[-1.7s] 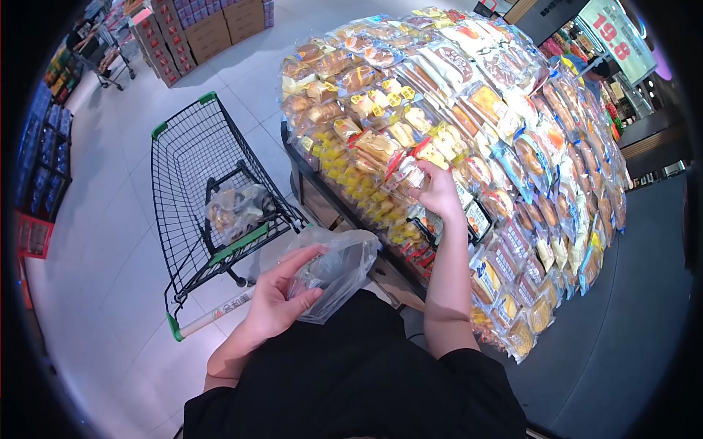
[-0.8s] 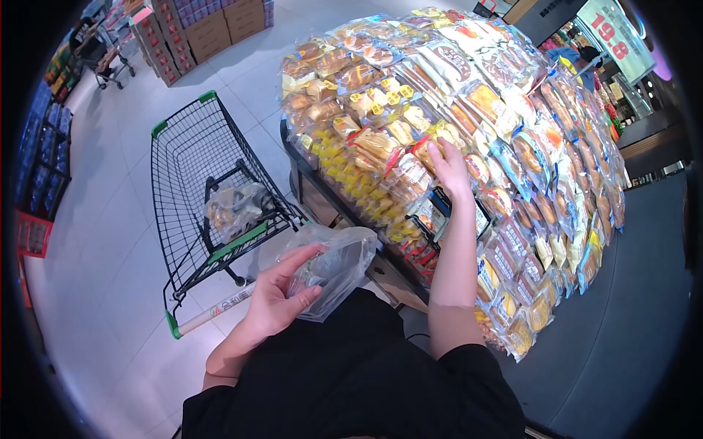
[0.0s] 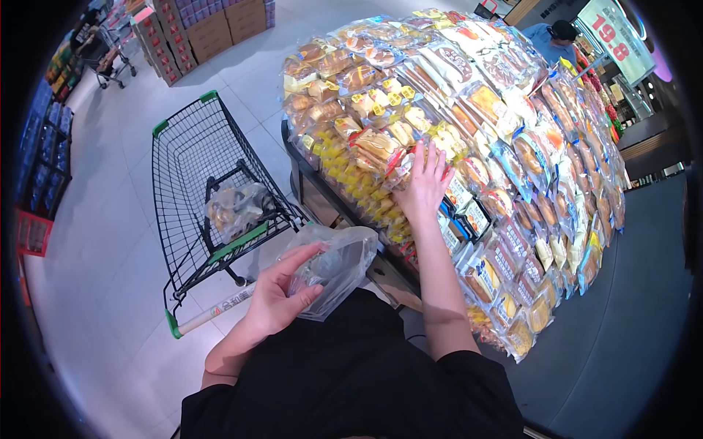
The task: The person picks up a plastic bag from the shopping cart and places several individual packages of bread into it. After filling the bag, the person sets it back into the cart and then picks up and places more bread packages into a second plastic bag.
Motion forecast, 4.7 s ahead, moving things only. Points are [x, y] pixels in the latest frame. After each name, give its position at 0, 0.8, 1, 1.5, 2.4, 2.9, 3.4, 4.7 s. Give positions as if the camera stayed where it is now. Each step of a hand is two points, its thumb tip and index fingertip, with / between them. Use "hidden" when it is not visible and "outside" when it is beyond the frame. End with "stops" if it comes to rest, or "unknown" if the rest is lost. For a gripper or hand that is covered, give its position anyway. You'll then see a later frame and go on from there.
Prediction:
clear plastic bag: [326, 267] [315, 260] [316, 257] [310, 261] [329, 287] [325, 294] [329, 279] [321, 262]
small wrapped bread package: hidden hidden hidden [311, 293] [330, 281] [320, 259] [367, 225] [429, 157]
left hand: [322, 291]/[322, 246] [313, 292]/[324, 248] [317, 300]/[334, 255] [290, 282]/[286, 235] [320, 286]/[325, 269] [301, 268]/[315, 259] [305, 270]/[313, 251] [311, 294]/[316, 246]
right hand: [400, 192]/[423, 143] [327, 277]/[327, 273] [311, 270]/[313, 271] [329, 285]/[323, 270] [342, 242]/[342, 230] [351, 271]/[355, 226] [371, 237]/[374, 201] [308, 289]/[303, 278]

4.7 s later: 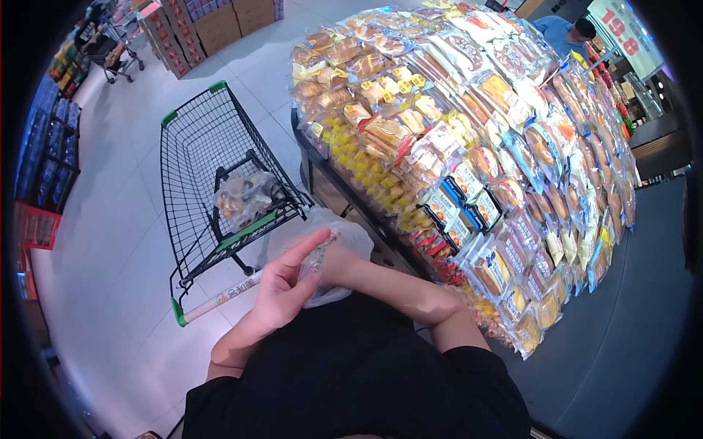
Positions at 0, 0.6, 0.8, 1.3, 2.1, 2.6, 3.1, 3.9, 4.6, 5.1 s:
clear plastic bag: [327, 247] [325, 245] [329, 244] [326, 254] [338, 245] [307, 228] [310, 224] [323, 237] [326, 236] [329, 226]
small wrapped bread package: hidden hidden hidden [350, 278] [394, 216] [345, 254] [347, 242] [454, 128] stops
small wrapped bread package: hidden hidden hidden hidden [332, 272] [341, 282] [336, 273] [331, 272] [336, 273] [333, 257]
left hand: [317, 280]/[323, 230] [324, 283]/[341, 239] [316, 278]/[332, 235] [300, 274]/[311, 227] [340, 278]/[335, 264] [336, 266]/[344, 249] [337, 265]/[342, 251] [328, 278]/[332, 264] [335, 279]/[336, 264] [320, 261]/[332, 246]
right hand: [315, 277]/[310, 265] [304, 273]/[293, 262] [306, 275]/[294, 264] [360, 287]/[346, 262] [426, 236]/[397, 201] [366, 282]/[349, 236] [361, 262]/[348, 216] [457, 133]/[464, 122] [458, 138]/[461, 130] [400, 204]/[396, 178]

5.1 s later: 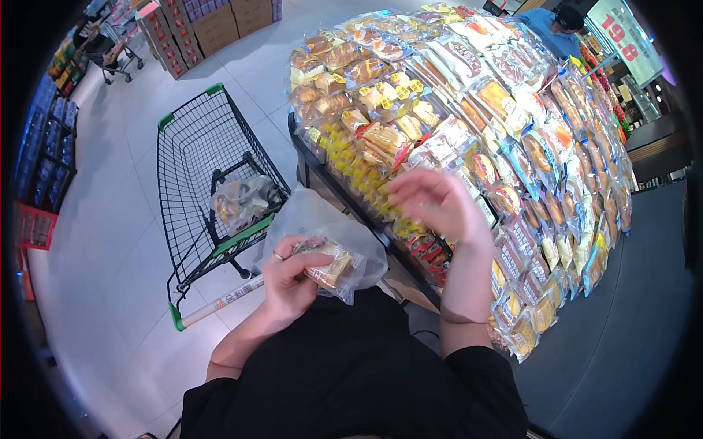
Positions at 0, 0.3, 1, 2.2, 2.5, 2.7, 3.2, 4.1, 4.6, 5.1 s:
clear plastic bag: [327, 236] [287, 195] [337, 288] [320, 260] [314, 255] [313, 253] [313, 252] [313, 252] [326, 252] [384, 242]
small wrapped bread package: [331, 267] [340, 260] [334, 245] [476, 104] [470, 111] [467, 120] [466, 121] [467, 121] [462, 120] [458, 128]
left hand: [318, 269]/[330, 256] [311, 266]/[333, 251] [321, 260]/[327, 245] [300, 243]/[302, 237] [293, 245]/[294, 240] [292, 244]/[293, 239] [292, 244]/[292, 238] [291, 242]/[293, 238] [308, 244]/[309, 238] [410, 201]/[407, 208]
right hand: [398, 215]/[394, 189] [333, 290]/[335, 227] [349, 266]/[342, 227] [477, 117]/[483, 107] [477, 120]/[486, 110] [475, 123]/[481, 119] [482, 126]/[477, 118] [454, 170]/[429, 144] [463, 151]/[437, 129] [469, 147]/[448, 130]

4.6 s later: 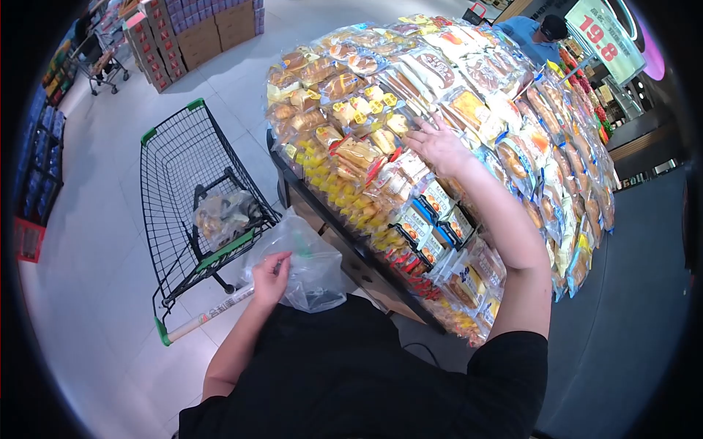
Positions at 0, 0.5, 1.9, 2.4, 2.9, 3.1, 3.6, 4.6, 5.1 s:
clear plastic bag: [304, 267] [360, 255] [371, 246] [372, 246] [372, 246] [375, 247] [365, 237] stops
small wrapped bread package: [435, 132] [431, 140] [430, 148] [436, 142] [436, 142] [436, 142] [432, 141] [435, 128] [426, 141]
left hand: [286, 259]/[287, 253] [383, 214]/[382, 221] [390, 190]/[392, 205] [391, 193]/[393, 208] [392, 195]/[393, 211] [396, 197]/[395, 214] [430, 200]/[423, 171] [422, 197]/[417, 167] [423, 196]/[417, 168]
right hand: [437, 162]/[410, 142] [443, 157]/[421, 142] [453, 150]/[433, 132] [456, 187]/[461, 167] [469, 182]/[465, 179] [456, 178]/[460, 174] [443, 159]/[449, 160] [432, 139]/[432, 133] [426, 144]/[429, 146]

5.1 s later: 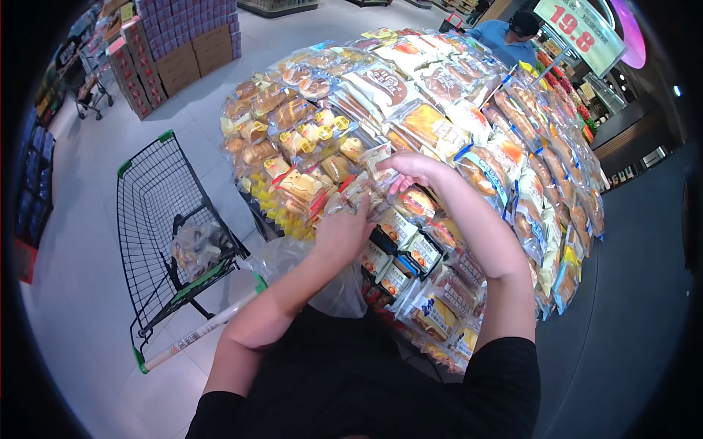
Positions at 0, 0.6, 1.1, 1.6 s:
small wrapped bread package: [380, 165] [382, 162] [376, 164] [389, 152]

